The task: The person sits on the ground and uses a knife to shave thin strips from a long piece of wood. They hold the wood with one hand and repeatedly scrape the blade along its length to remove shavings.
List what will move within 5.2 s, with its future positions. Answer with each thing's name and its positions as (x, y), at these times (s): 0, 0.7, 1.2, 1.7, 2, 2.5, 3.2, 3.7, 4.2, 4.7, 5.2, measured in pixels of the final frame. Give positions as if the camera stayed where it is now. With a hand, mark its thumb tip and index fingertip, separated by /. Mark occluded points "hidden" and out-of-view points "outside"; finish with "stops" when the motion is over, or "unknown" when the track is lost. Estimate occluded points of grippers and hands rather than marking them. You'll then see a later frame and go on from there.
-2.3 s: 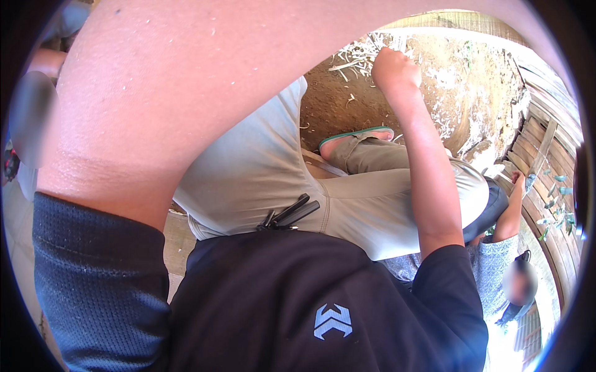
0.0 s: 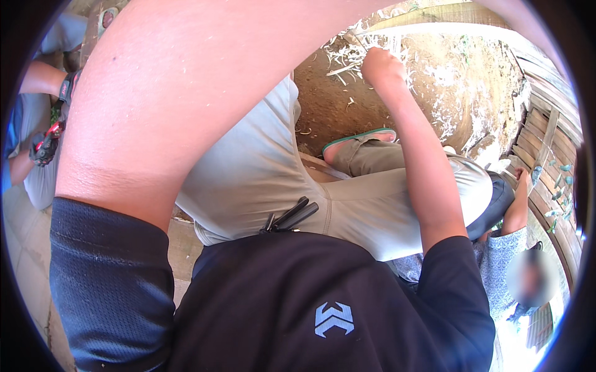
long pale tapered wooden plank: hidden hidden (494, 24) outside hidden hidden outside outside outside outside outside
knife with dark metal blade: (361, 44) (367, 36) hidden hidden hidden hidden (384, 36) (378, 39) (378, 34) stops
right hand: (373, 63)/(375, 62) (385, 59)/(386, 59) (382, 60)/(382, 58) (397, 48)/(398, 45) (389, 48)/(390, 45) (394, 44)/(392, 40) (402, 42)/(402, 39) (397, 47)/(394, 43) (408, 48)/(406, 41) (402, 46)/(399, 39) (410, 46)/(405, 39)

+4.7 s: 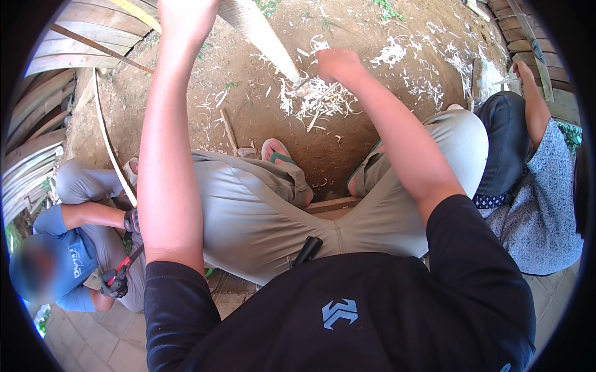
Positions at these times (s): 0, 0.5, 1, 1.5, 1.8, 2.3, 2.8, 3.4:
long pale tapered wooden plank: (240, 15) (240, 14) (244, 12) (253, 16) (248, 16) (254, 22) (260, 31) (263, 39)
right hand: (329, 70)/(326, 65) (332, 66)/(329, 62) (323, 67)/(323, 62) (315, 78)/(315, 72) (322, 79)/(322, 74) (332, 75)/(334, 71) (329, 70)/(331, 64) (332, 65)/(333, 59)

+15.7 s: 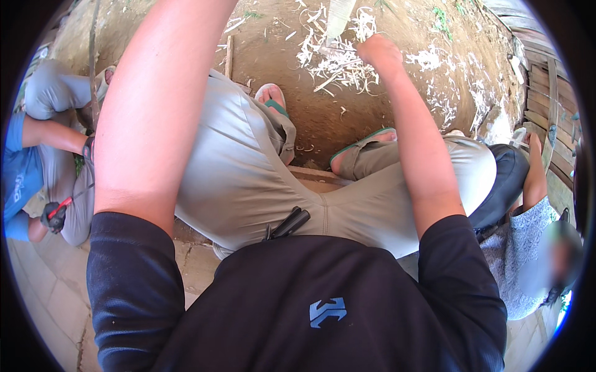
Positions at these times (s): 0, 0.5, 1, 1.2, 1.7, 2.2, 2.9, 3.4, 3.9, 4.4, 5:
knife with dark metal blade: (347, 49) (345, 49) (346, 48) (346, 48) hidden hidden (371, 45) (334, 55) stops
right hand: (367, 48)/(372, 50) (363, 49)/(368, 50) (369, 51)/(371, 51) (367, 51)/(369, 50) (369, 44)/(369, 38) (354, 33)/(355, 25) (386, 69)/(384, 71) (341, 73)/(351, 68) (331, 70)/(339, 69) (334, 75)/(337, 68) (337, 72)/(338, 70)

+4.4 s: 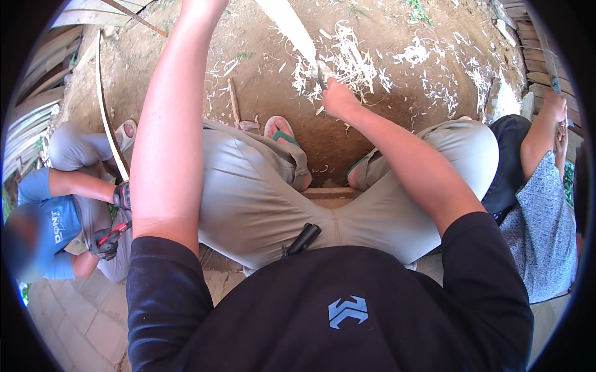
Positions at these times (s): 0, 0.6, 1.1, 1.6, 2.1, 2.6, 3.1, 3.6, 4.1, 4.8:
long pale tapered wooden plank: (279, 13) (282, 12) (273, 0) outside outside outside outside outside outside outside
knife with dark metal blade: (321, 78) (322, 77) (327, 72) (330, 74) (327, 72) (341, 56) (325, 65) (317, 38) (321, 39) (327, 41)
right hand: (329, 95)/(332, 88) (331, 92)/(332, 89) (343, 82)/(341, 78) (345, 81)/(347, 79) (345, 83)/(346, 83) (351, 73)/(351, 70) (338, 77)/(340, 73) (332, 43)/(337, 48) (336, 49)/(340, 45) (337, 54)/(347, 52)

